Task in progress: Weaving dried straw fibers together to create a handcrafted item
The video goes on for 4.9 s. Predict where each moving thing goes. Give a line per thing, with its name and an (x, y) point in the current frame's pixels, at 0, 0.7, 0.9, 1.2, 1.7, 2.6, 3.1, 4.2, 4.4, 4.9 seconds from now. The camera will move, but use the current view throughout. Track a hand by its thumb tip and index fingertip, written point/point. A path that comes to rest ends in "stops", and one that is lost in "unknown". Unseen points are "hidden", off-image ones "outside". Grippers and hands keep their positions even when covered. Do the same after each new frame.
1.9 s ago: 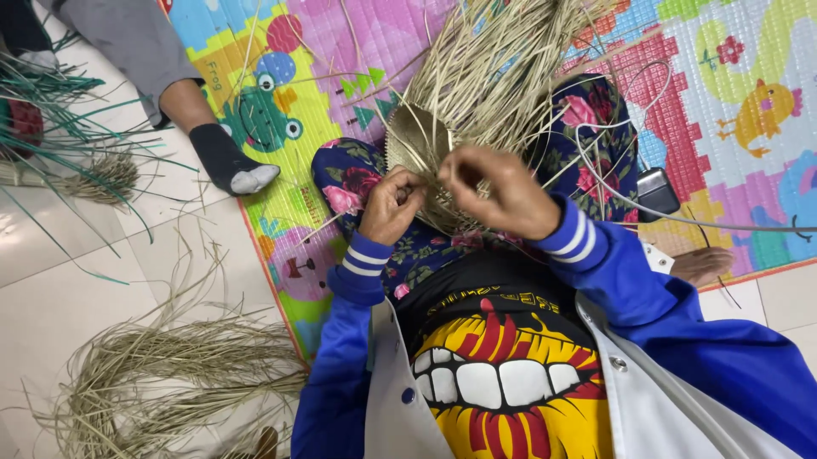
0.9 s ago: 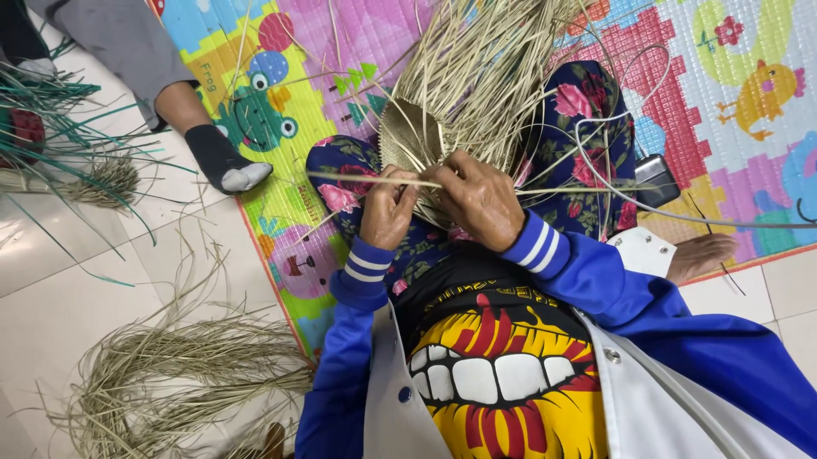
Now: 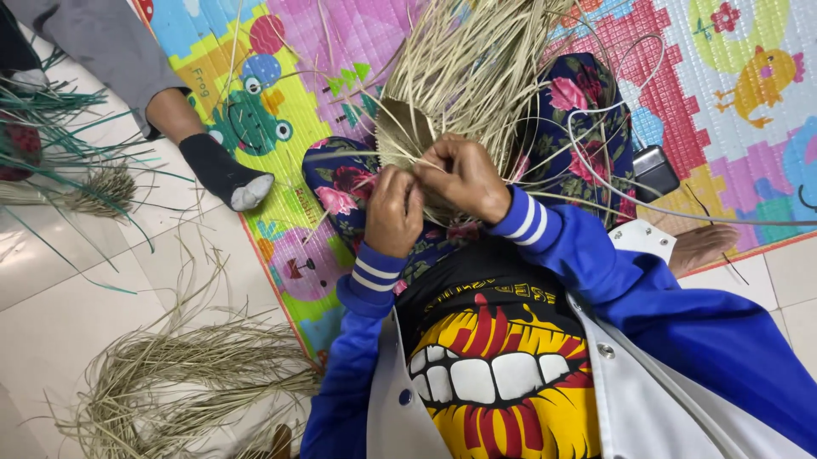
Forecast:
left hand: (417, 182)/(416, 185) (415, 185)/(413, 190) (416, 188)/(412, 195) (410, 184)/(409, 194) (416, 181)/(414, 192) (409, 174)/(409, 175) (419, 176)/(415, 191) (413, 176)/(409, 175) (405, 168)/(406, 187) (420, 172)/(413, 178)
right hand: (419, 174)/(430, 176) (413, 174)/(428, 161) (403, 165)/(410, 160) (424, 149)/(422, 143) (434, 192)/(443, 189) (412, 175)/(420, 163) (440, 193)/(451, 184) (415, 179)/(423, 167) (432, 163)/(440, 159) (420, 174)/(439, 181)

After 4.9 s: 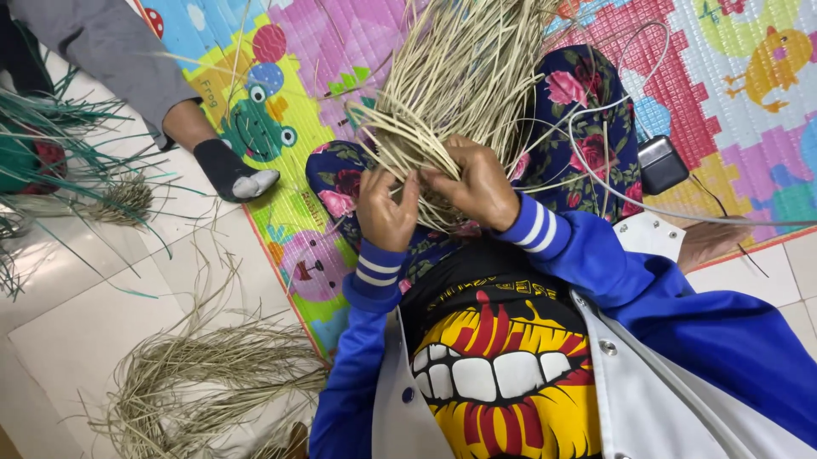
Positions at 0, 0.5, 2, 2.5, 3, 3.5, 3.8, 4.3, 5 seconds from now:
left hand: (420, 173)/(414, 179) (419, 182)/(417, 181) (404, 171)/(395, 172) (404, 166)/(398, 166) (403, 171)/(394, 169) (396, 170)/(388, 175) (406, 167)/(390, 164) (400, 163)/(396, 164) (364, 205)/(368, 204)
right hand: (420, 175)/(440, 181) (414, 152)/(429, 142) (424, 178)/(436, 169) (411, 162)/(436, 145) (427, 170)/(430, 152) (421, 173)/(423, 150) (399, 190)/(422, 132) (424, 210)/(428, 189) (431, 193)/(436, 192)

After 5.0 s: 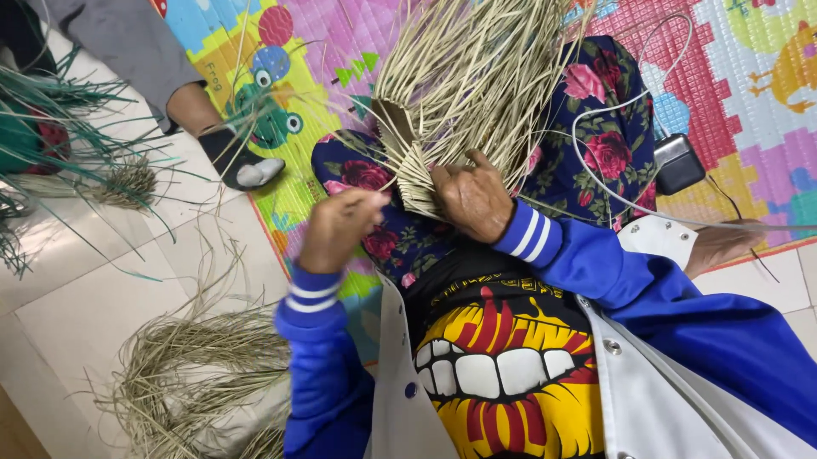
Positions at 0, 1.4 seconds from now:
left hand: (368, 198)/(372, 196) (406, 186)/(404, 175)
right hand: (437, 185)/(442, 184) (409, 190)/(413, 182)

